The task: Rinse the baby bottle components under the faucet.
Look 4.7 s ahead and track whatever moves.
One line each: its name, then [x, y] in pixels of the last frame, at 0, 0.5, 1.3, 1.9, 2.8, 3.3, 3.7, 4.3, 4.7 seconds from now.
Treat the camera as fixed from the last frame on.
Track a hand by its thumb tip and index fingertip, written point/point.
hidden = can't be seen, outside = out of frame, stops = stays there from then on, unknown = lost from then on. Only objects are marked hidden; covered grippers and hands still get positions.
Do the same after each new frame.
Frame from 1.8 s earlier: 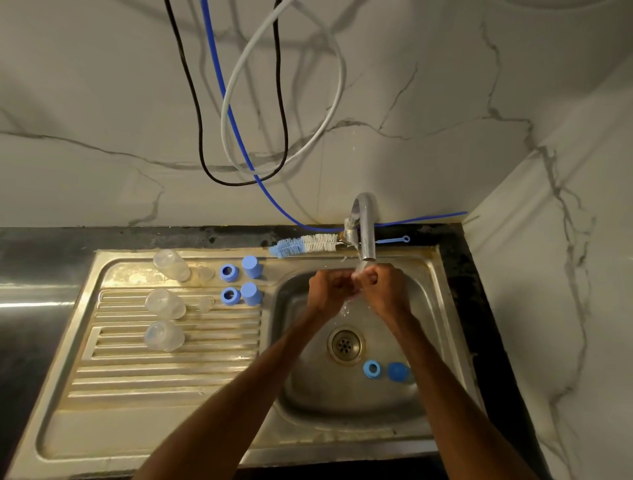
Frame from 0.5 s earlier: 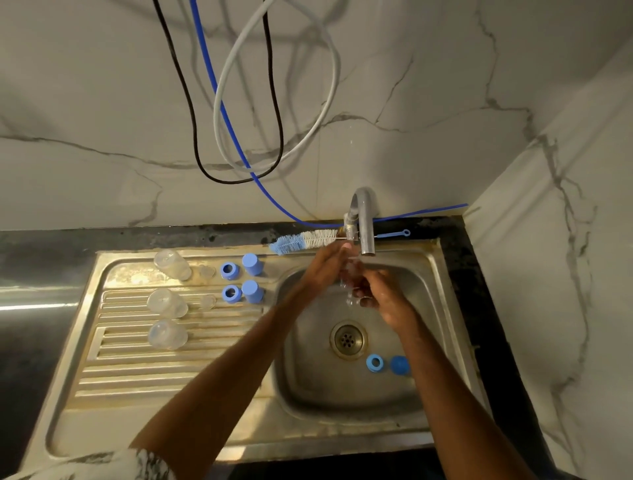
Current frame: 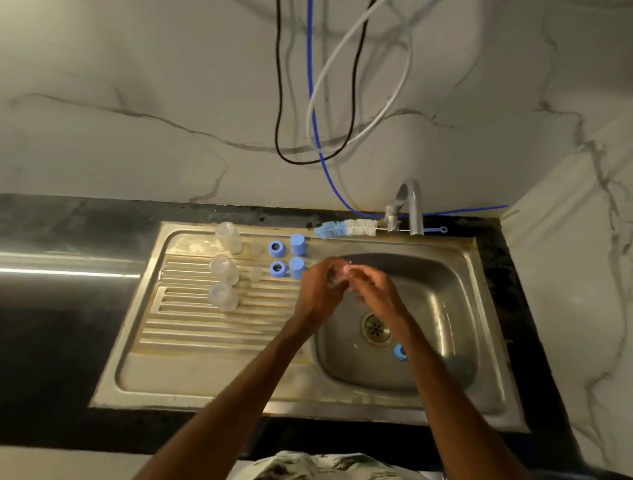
clear silicone nipple: [341, 272] [288, 302] [251, 299] stops
turquoise bottle ring: [401, 351] [401, 351] [401, 351] [401, 323] [401, 268] [399, 260] [403, 256] [409, 249] [402, 244]
left hand: [349, 275]/[348, 269] [260, 328]/[259, 314] [261, 335]/[267, 319] [366, 336]/[375, 325] [388, 256]/[400, 235] [398, 249]/[409, 256] [398, 243]/[413, 255] [416, 248]/[416, 254] [404, 250]/[403, 249]
right hand: [348, 268]/[345, 270] [289, 299]/[289, 302] [270, 302]/[277, 290] [397, 347]/[393, 340] [402, 265]/[401, 267] [402, 252]/[400, 258] [402, 255]/[398, 254] [412, 260]/[407, 255] [402, 250]/[404, 251]

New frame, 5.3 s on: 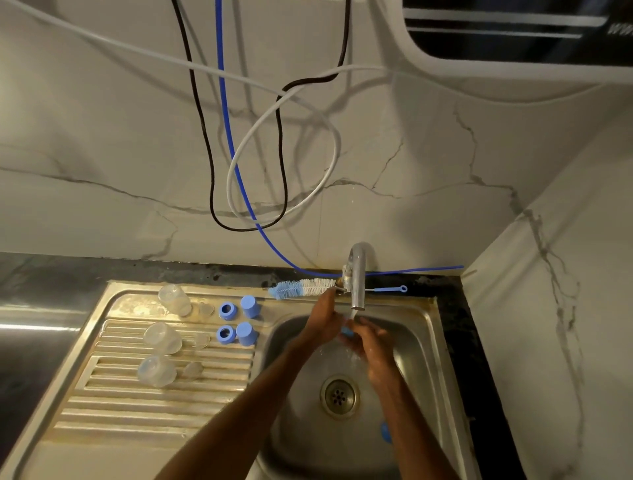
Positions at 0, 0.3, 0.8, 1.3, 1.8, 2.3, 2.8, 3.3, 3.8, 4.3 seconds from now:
turquoise bottle ring: [348, 330] [347, 329] [350, 340] [328, 391] [219, 371] [221, 363] stops
dark blue dome cap: [387, 432] [387, 432] [387, 432] [387, 432] [387, 432] [387, 432] [387, 432] [375, 403] [362, 372] [351, 332]
left hand: [347, 313]/[341, 290] [333, 305]/[338, 287] [338, 314]/[345, 305] [271, 391]/[282, 382] [193, 418]/[200, 408] [186, 417]/[199, 397] [265, 417]/[274, 405] [329, 415]/[339, 404] [344, 325]/[360, 308] [326, 306]/[344, 285]
right hand: [346, 323]/[348, 320] [345, 323]/[345, 318] [338, 345]/[345, 336] [324, 391]/[336, 400] [218, 381]/[234, 356] [208, 376]/[233, 351] [297, 399]/[313, 389] [382, 429]/[385, 420] [348, 369]/[358, 364] [340, 343]/[354, 315]

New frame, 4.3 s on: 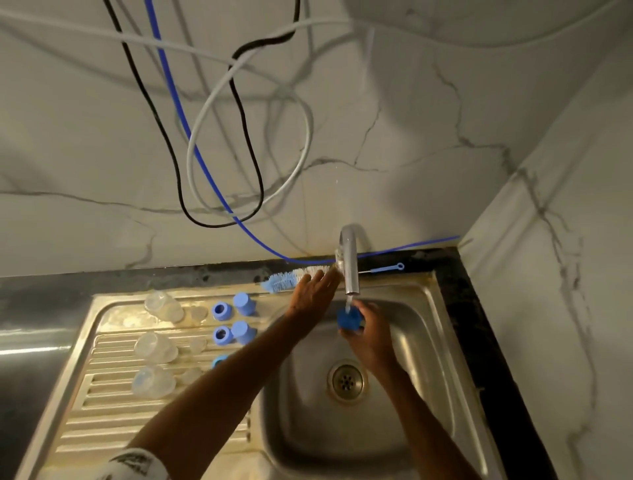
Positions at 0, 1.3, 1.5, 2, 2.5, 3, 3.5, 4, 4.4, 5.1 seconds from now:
dark blue dome cap: [349, 318] [347, 313] [345, 306] [342, 309] [352, 306] [349, 306] [353, 311] [346, 311] [348, 314] [343, 333]
left hand: [322, 293]/[337, 270] [351, 301]/[354, 299] [357, 303]/[353, 298] [327, 323]/[335, 307] [323, 318]/[332, 310] [328, 311]/[338, 315] [355, 318]/[354, 298] [332, 295]/[336, 272] [349, 286]/[348, 265] [323, 351]/[333, 344]
right hand: [339, 330]/[351, 300] [350, 302]/[346, 313] [350, 302]/[332, 316] [333, 322]/[350, 299] [336, 319]/[354, 294] [335, 310]/[353, 298] [358, 303]/[345, 305] [348, 303]/[347, 296] [344, 306]/[349, 302] [318, 341]/[340, 323]

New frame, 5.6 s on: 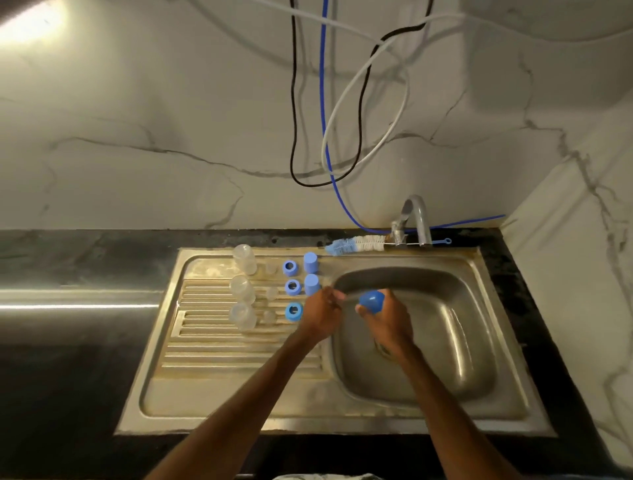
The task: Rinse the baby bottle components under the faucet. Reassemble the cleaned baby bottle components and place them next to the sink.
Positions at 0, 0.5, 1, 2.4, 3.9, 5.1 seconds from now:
dark blue dome cap: [371, 301] [312, 308] stops
clear silicone nipple: [270, 268] [270, 268] [270, 268] [280, 238] [290, 243] [294, 249]
periwinkle bottle ring: [290, 268] [290, 268] [290, 268] [293, 268] [296, 249] [303, 245]
left hand: [332, 306]/[341, 299] [290, 326]/[295, 321] [289, 319]/[293, 315] [269, 263]/[269, 257] [279, 225]/[296, 233] [285, 239]/[293, 245]
right hand: [357, 307]/[374, 299] [312, 316]/[319, 296] [314, 321]/[324, 294] [276, 231]/[281, 233] [287, 240]/[284, 231] [289, 250]/[298, 241]

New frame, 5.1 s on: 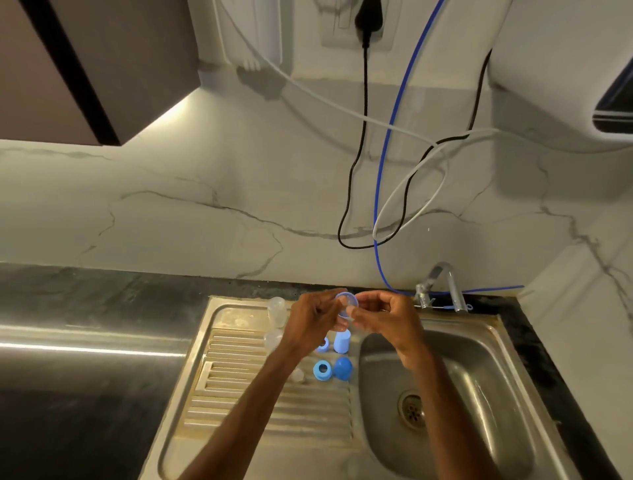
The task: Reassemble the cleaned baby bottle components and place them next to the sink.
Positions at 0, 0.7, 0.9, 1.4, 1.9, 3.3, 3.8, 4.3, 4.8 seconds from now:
clear silicone nipple: [346, 307] [333, 307] [329, 307] [321, 306] [330, 304] hidden [341, 282] [328, 285] [318, 288]
periwinkle bottle ring: [345, 302] [327, 296] [325, 297] [321, 299] [318, 300] [338, 285] [329, 283] [319, 289] [307, 291]
clear baby bottle: [278, 312] [278, 312] [278, 312] [278, 312] hidden [310, 280] [310, 287] [307, 291] [295, 294]
left hand: [345, 298]/[350, 303] [337, 282]/[330, 311] [329, 304]/[328, 307] [311, 292]/[315, 309] [298, 310]/[283, 287] [317, 283]/[315, 269] [317, 302]/[325, 278] [310, 301]/[312, 273] [301, 304]/[297, 280]
right hand: [349, 308]/[354, 299] [338, 310]/[339, 306] [339, 304]/[340, 302] [321, 311]/[325, 298] [319, 303]/[322, 290] [341, 276]/[331, 284] [323, 286]/[325, 277] [328, 283]/[335, 288] [333, 309]/[336, 306]

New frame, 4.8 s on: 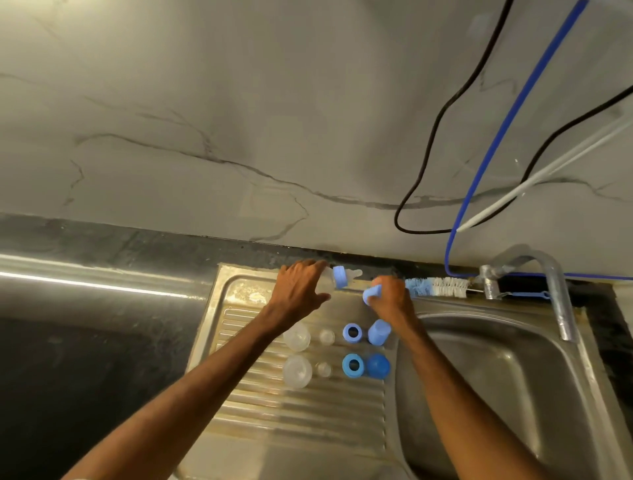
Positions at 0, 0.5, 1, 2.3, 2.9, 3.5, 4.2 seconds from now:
clear baby bottle: [323, 279] [325, 277] [321, 269] [303, 298] stops
periwinkle bottle cap: [373, 294] [366, 275] [352, 262] [305, 281] stops
clear silicone nipple: [326, 337] [326, 337] [326, 337] hidden hidden [370, 335] [384, 395]
periwinkle bottle ring: [352, 333] [352, 333] [352, 333] [352, 333] [356, 318] [378, 340] [399, 366]
left hand: [332, 295]/[327, 261] [334, 292]/[335, 253] [333, 296]/[325, 257] [326, 321]/[325, 308] [338, 323]/[339, 314] [375, 327]/[377, 323] [403, 395]/[400, 375]
right hand: [370, 294]/[373, 289] [357, 280]/[358, 260] [334, 268]/[346, 254] [349, 318]/[349, 301] [349, 326]/[355, 315] [369, 357]/[380, 328] [417, 387]/[412, 364]

